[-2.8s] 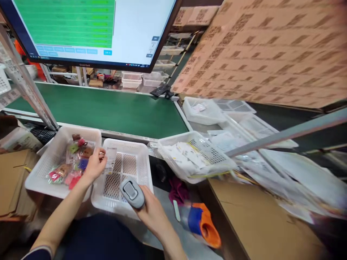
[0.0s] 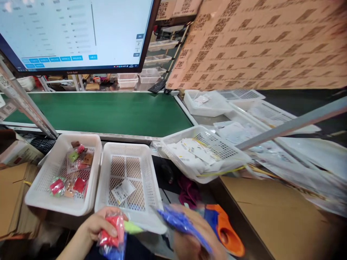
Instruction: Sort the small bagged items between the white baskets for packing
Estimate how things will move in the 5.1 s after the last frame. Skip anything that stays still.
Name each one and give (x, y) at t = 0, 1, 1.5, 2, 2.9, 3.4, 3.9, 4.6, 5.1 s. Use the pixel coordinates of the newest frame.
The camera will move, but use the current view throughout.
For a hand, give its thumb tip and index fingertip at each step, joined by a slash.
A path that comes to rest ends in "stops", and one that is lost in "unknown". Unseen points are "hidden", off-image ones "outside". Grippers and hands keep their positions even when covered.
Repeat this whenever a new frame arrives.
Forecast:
small bag of blue pieces: (182, 222) (127, 161) stops
small bag of blue pieces: (115, 252) (116, 230) (170, 195) (135, 177) stops
small bag of lime green pieces: (132, 227) (126, 208) (194, 197) (132, 161) stops
small bag of red pieces: (112, 226) (108, 205) (111, 203) (113, 201) (84, 155) (88, 161) (93, 167) (114, 209) (114, 197)
small bag of coral pink pieces: (107, 239) (108, 218) (116, 213) (123, 209) (138, 175) (128, 171) stops
small bag of light pink pieces: hidden hidden hidden hidden hidden hidden (88, 197) (94, 236) (96, 234)
small bag of tan pieces: hidden hidden hidden hidden hidden hidden hidden (107, 228) (115, 223)
left hand: (115, 238)/(123, 220) (115, 208)/(112, 193) unknown
right hand: (170, 215)/(163, 206) (121, 217)/(118, 195) (156, 200)/(168, 184) (122, 211)/(119, 194) (139, 189)/(165, 176) (142, 195)/(160, 180) (130, 184)/(131, 174) (125, 196)/(126, 190) (121, 197)/(121, 184)

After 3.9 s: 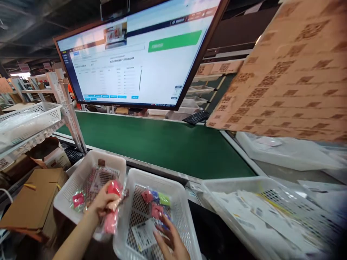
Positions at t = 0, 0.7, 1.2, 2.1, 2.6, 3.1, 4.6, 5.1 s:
small bag of red pieces: (114, 190) (132, 254) (134, 237) (138, 192) stops
small bag of light pink pieces: (111, 222) outside outside outside (102, 256) hidden hidden (125, 255)
small bag of tan pieces: hidden outside outside (146, 204) stops
small bag of light green pieces: hidden hidden hidden (131, 252) (167, 212) (160, 210) stops
small bag of red pieces: (101, 205) (101, 205) (101, 205) (101, 205) (101, 205) hidden hidden (137, 227)
small bag of bright red pieces: (79, 199) (79, 199) (79, 199) (79, 199) (79, 199) hidden hidden (125, 213)
small bag of peach pieces: (91, 207) (91, 207) (91, 207) (91, 207) (91, 207) hidden hidden (146, 224)
left hand: (120, 197)/(118, 185) outside/(148, 228) unknown
right hand: (159, 226)/(160, 214) (153, 238)/(154, 231) (147, 237)/(147, 222) outside/(126, 233) (164, 236)/(175, 220) (160, 247)/(164, 232) (149, 231)/(150, 211) (149, 234)/(149, 217)

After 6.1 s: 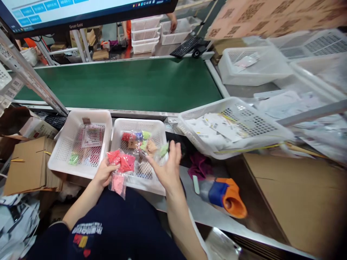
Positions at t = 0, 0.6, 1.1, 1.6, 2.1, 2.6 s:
small bag of light pink pieces: (118, 185) (112, 186) (115, 182) (142, 162) (133, 166) (133, 166)
small bag of red pieces: (127, 162) (157, 156) (147, 145) stops
small bag of bright red pieces: (114, 157) (143, 152) (123, 160) (136, 156) (148, 153) (148, 153)
small bag of mint green pieces: (164, 150) (147, 151) (135, 152) stops
small bag of peach pieces: (151, 147) (136, 150) (124, 152) stops
small bag of green pieces: (74, 158) (74, 158) (74, 158) (74, 158) (85, 138) (97, 115)
left hand: (122, 166)/(119, 155) (120, 156)/(120, 155) (115, 151)/(115, 155) (96, 150)/(96, 145) unknown
right hand: (148, 156)/(166, 142) (148, 159)/(152, 151) (137, 163)/(159, 143) (143, 161)/(149, 148) (144, 165)/(146, 154) (168, 177)/(167, 168)

